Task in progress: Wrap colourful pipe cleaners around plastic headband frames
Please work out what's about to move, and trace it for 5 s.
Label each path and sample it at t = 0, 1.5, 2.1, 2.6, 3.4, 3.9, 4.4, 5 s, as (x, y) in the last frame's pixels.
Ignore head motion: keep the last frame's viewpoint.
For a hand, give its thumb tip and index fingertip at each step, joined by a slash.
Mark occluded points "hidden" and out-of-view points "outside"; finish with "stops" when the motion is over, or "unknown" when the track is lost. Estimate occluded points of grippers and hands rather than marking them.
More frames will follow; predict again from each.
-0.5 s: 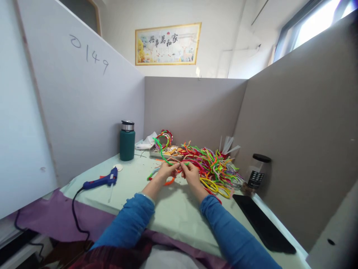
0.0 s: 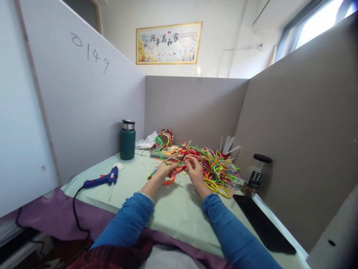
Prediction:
green pipe cleaner: (160, 154) (162, 155) (160, 151) (160, 154) (161, 153) (165, 161) (170, 165) (157, 162)
right hand: (186, 162)/(184, 160) (180, 169)/(177, 168) (178, 169)/(181, 174) (178, 169)/(178, 170) (179, 167)/(181, 172) (184, 166)/(182, 165) (184, 165)/(185, 170) (185, 163)/(185, 166)

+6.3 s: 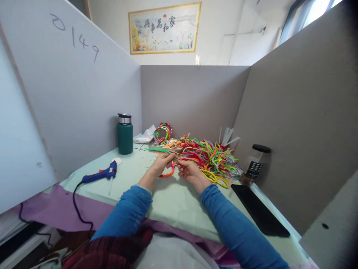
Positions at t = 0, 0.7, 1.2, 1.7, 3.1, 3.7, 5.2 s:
green pipe cleaner: (162, 151) (165, 154) (167, 154) (164, 153) (160, 167) (163, 170) (162, 176)
left hand: (175, 154)/(172, 163) (173, 152)/(173, 160) (173, 153)/(169, 159) (175, 156)/(172, 159) (178, 158)/(180, 166) (174, 157)/(175, 160) (179, 162)/(178, 167)

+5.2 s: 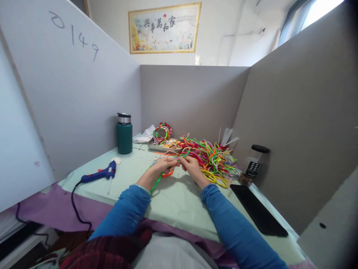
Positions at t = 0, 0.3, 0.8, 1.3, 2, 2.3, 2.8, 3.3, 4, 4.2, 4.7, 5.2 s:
green pipe cleaner: (161, 176) (164, 173) (182, 165) (182, 161) (180, 161) (182, 157) (183, 160) (182, 157) (185, 159) (182, 157) (184, 156) (186, 155)
left hand: (178, 162)/(177, 167) (179, 163)/(179, 167) (181, 172)/(182, 177) (180, 166)/(180, 170) (178, 163)/(179, 167) (180, 166)/(180, 170) (181, 163)/(180, 169) (179, 162)/(179, 168) (178, 164)/(178, 168) (176, 160)/(175, 166) (179, 161)/(179, 169) (178, 162)/(177, 167)
right hand: (179, 158)/(182, 166) (184, 155)/(188, 163) (182, 156)/(186, 163) (187, 152)/(190, 160) (183, 156)/(187, 163) (181, 157)/(184, 164) (185, 154)/(187, 161) (181, 156)/(185, 164) (186, 157)/(188, 165) (184, 155)/(184, 163) (183, 156)/(186, 162) (181, 156)/(184, 165)

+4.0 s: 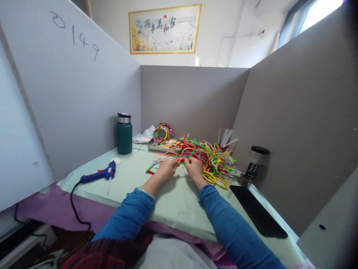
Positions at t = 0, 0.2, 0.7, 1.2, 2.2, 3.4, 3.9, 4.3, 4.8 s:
green pipe cleaner: (186, 159) (183, 157) (184, 157) (186, 155) (184, 152) (186, 148) (190, 150) (189, 152) (188, 155)
right hand: (187, 158)/(189, 165) (184, 156)/(185, 163) (184, 157)/(186, 163) (182, 157)/(184, 165) (181, 157)/(181, 163) (180, 159)/(183, 167) (181, 158)/(182, 164) (182, 158)/(184, 164) (183, 158)/(188, 166)

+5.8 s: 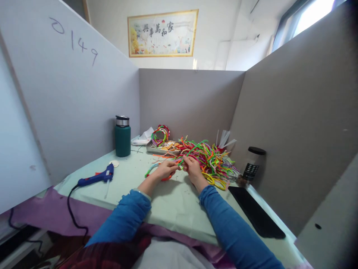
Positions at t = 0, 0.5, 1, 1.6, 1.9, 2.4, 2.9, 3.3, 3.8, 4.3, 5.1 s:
green pipe cleaner: (186, 154) (187, 155) (179, 157) (182, 165) (181, 168) (178, 174) (176, 175) (157, 193) (156, 195) (157, 191) (161, 206)
left hand: (179, 167)/(179, 172) (178, 171)/(179, 174) (179, 163)/(176, 170) (179, 171)/(180, 176) (178, 172)/(180, 176) (177, 175)/(179, 180) (178, 176)/(183, 177) (180, 166)/(177, 171) (180, 167)/(178, 170) (180, 167)/(179, 170) (184, 168)/(180, 173)
right hand: (183, 156)/(185, 163) (184, 157)/(188, 164) (177, 159)/(180, 165) (188, 156)/(190, 160) (188, 157)/(190, 159) (190, 157)/(193, 159) (189, 157)/(193, 160) (177, 162)/(179, 165) (181, 159)/(182, 165) (183, 159)/(184, 161) (177, 162)/(177, 164)

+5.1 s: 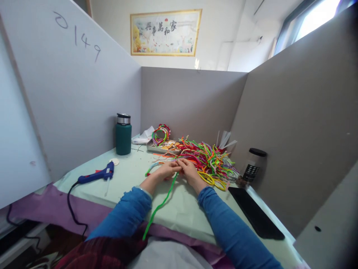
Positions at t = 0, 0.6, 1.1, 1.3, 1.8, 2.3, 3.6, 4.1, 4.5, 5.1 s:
green pipe cleaner: (161, 205) (175, 211) (184, 211) (185, 211) (186, 216) (187, 218) (180, 213) (184, 213) (178, 201) (161, 187)
left hand: (184, 168)/(180, 173) (175, 166)/(177, 165) (177, 168)/(173, 170) (178, 170)/(173, 171) (177, 169)/(173, 169) (176, 171)/(172, 171) (177, 163)/(172, 166) (177, 161)/(173, 163) (177, 158)/(174, 164) (182, 168)/(178, 171)
right hand: (178, 161)/(177, 164) (176, 168)/(175, 169) (176, 169)/(176, 171) (176, 171)/(176, 171) (176, 169)/(178, 170) (175, 170)/(178, 171) (176, 165)/(178, 169) (174, 165)/(177, 169) (176, 162)/(179, 165) (179, 159)/(182, 164)

